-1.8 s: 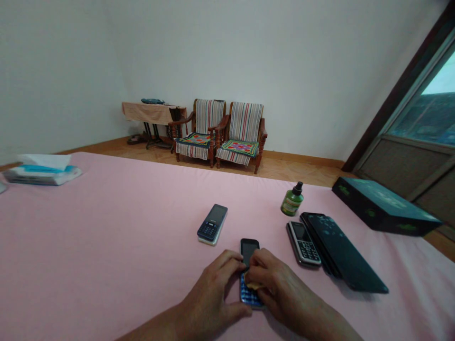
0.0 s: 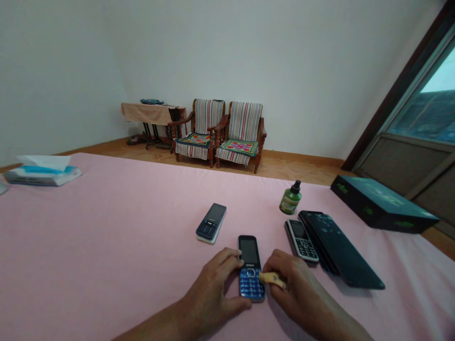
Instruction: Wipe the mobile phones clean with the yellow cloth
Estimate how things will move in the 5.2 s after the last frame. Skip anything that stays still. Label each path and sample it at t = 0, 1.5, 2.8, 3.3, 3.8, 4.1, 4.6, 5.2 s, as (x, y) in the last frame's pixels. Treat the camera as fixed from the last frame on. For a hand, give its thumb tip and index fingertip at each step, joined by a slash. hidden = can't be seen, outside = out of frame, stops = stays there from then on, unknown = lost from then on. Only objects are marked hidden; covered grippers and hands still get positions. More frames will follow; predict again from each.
yellow cloth: (272, 278) (258, 287) (241, 280) (242, 280) (246, 294) (252, 302) (267, 276) (268, 243)
left hand: (250, 308)/(251, 267) (251, 306)/(254, 270) (246, 297)/(252, 266) (249, 298)/(253, 268) (250, 295)/(253, 265) (246, 302)/(251, 263) (240, 299)/(247, 261) (241, 303)/(248, 263)
right hand: (275, 286)/(267, 289) (262, 296)/(248, 289) (246, 285)/(230, 281) (248, 286)/(231, 282) (251, 303)/(242, 306) (252, 309)/(245, 313) (270, 279)/(264, 282) (267, 243)/(262, 247)

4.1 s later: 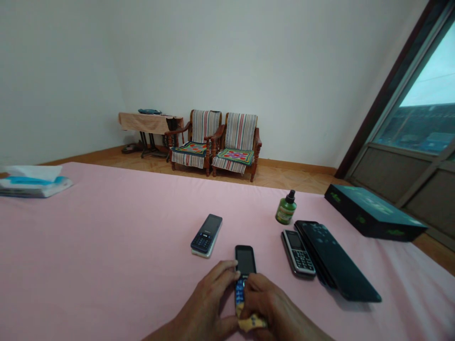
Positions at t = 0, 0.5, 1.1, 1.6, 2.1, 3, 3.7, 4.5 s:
blue keypad phone: (246, 278) (247, 279) (248, 281) (251, 288) (252, 288) (247, 280) stops
yellow cloth: (250, 322) (265, 292) (265, 255) (263, 258) (262, 265) (267, 279) (247, 262) (252, 312)
left hand: (243, 323)/(248, 278) (238, 320)/(244, 276) (238, 324)/(245, 278) (243, 335)/(248, 282) outside/(251, 285) (244, 325)/(249, 281) (244, 323)/(250, 279) (248, 324)/(248, 281)
right hand: (250, 331)/(243, 336) (268, 295)/(262, 299) (264, 255)/(259, 260) (263, 261)/(257, 265) (264, 268)/(258, 276) (267, 283)/(256, 287) (250, 264)/(239, 268) (255, 315)/(243, 320)

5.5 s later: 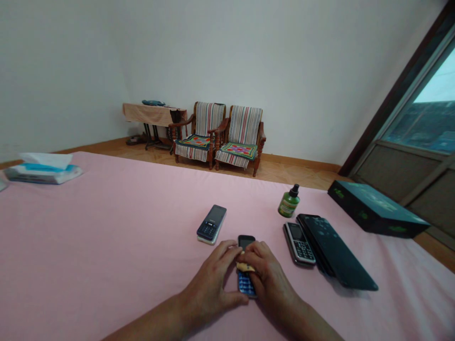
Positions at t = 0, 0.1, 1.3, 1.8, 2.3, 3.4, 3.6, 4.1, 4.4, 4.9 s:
yellow cloth: (245, 267) (245, 270) (271, 282) (259, 244) (266, 316) (270, 287) (261, 287) (260, 287) (247, 287) (256, 289)
left hand: (246, 303)/(247, 250) (247, 304)/(247, 251) (243, 304)/(247, 253) (242, 304)/(248, 255) (242, 300)/(244, 254) (246, 298)/(255, 269) (248, 301)/(255, 273) (250, 302)/(255, 276) (252, 296)/(256, 283) (252, 298)/(257, 281)
right hand: (251, 269)/(235, 268) (252, 272)/(236, 274) (272, 287)/(267, 291) (257, 244)/(251, 248) (266, 309)/(257, 315) (273, 292)/(261, 295) (268, 293)/(255, 292) (265, 293)/(252, 290) (254, 291)/(243, 289) (261, 293)/(250, 292)

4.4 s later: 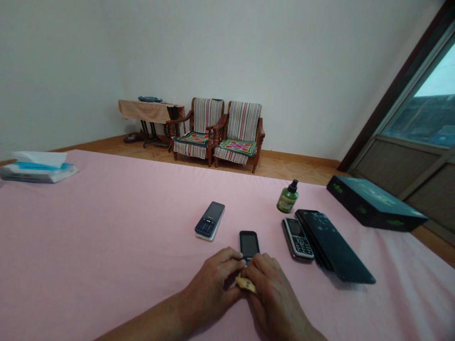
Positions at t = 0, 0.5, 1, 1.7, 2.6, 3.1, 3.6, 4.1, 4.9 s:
yellow cloth: (245, 283) (254, 285) (255, 276) (274, 284) (262, 286) (268, 300) (258, 300) (263, 293) (265, 271)
left hand: (250, 292)/(254, 279) (250, 294)/(256, 277) (248, 296)/(255, 271) (247, 297)/(252, 268) (249, 297)/(253, 271) (246, 297)/(250, 267) (248, 292)/(253, 268) (248, 292)/(254, 271) (250, 302)/(253, 273)
right hand: (253, 286)/(242, 285) (260, 288)/(248, 288) (262, 281)/(250, 282) (279, 288)/(266, 291) (266, 291)/(255, 294) (270, 298)/(260, 304) (264, 298)/(253, 300) (266, 292)/(256, 299) (252, 269)/(253, 280)

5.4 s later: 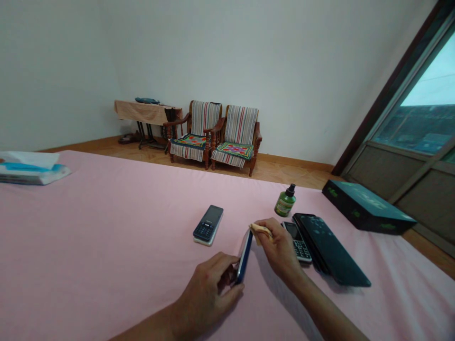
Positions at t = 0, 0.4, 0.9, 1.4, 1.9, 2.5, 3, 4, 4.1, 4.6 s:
blue keypad phone: (244, 256) (244, 256) (244, 254) (238, 252) (238, 251) (235, 250) (235, 243) (241, 233) (243, 232) (245, 259)
yellow cloth: (260, 231) (253, 248) (245, 284) (263, 239) (249, 225) (252, 233) (252, 242) (252, 279) (259, 275) (271, 261)
left hand: (237, 287)/(243, 273) (240, 288)/(244, 281) (236, 282)/(245, 269) (235, 281)/(243, 255) (235, 279)/(245, 253) (233, 265)/(233, 246) (234, 257)/(228, 243) (236, 263)/(233, 237) (236, 262)/(232, 234) (227, 260)/(237, 243)
right hand: (255, 227)/(253, 232) (254, 248)/(243, 245) (250, 286)/(233, 277) (260, 237)/(256, 238) (247, 222)/(241, 225) (249, 227)/(244, 231) (247, 223)/(245, 240) (239, 254)/(238, 263) (246, 252)/(244, 259) (265, 266)/(268, 274)

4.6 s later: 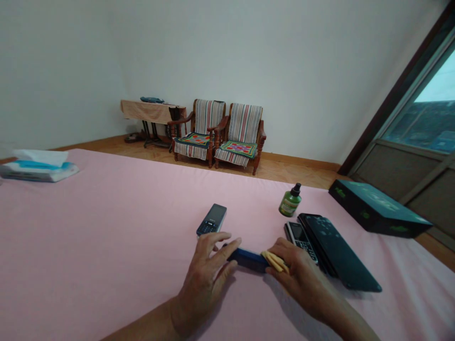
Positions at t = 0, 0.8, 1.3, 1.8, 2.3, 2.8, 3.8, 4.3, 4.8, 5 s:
blue keypad phone: (248, 260) (246, 257) (246, 254) (245, 257) (254, 256) (245, 267) stops
yellow cloth: (275, 261) (270, 257) (270, 259) (260, 261) (279, 268) (278, 253) (252, 253) (247, 251) (244, 250) (244, 265)
left hand: (230, 259)/(241, 243) (233, 258)/(243, 255) (230, 255)/(240, 249) (232, 258)/(243, 252) (238, 272)/(245, 247) (244, 295)/(252, 271) (245, 307)/(253, 284) (245, 307)/(253, 284) (243, 304)/(251, 280) (242, 303)/(249, 267)
right hand: (269, 267)/(272, 275) (266, 241)/(260, 253) (268, 258)/(268, 273) (273, 266)/(256, 266) (264, 254)/(268, 269) (270, 241)/(271, 245) (257, 256)/(246, 260) (250, 253)/(243, 259) (245, 256)/(242, 262) (247, 269)/(240, 272)

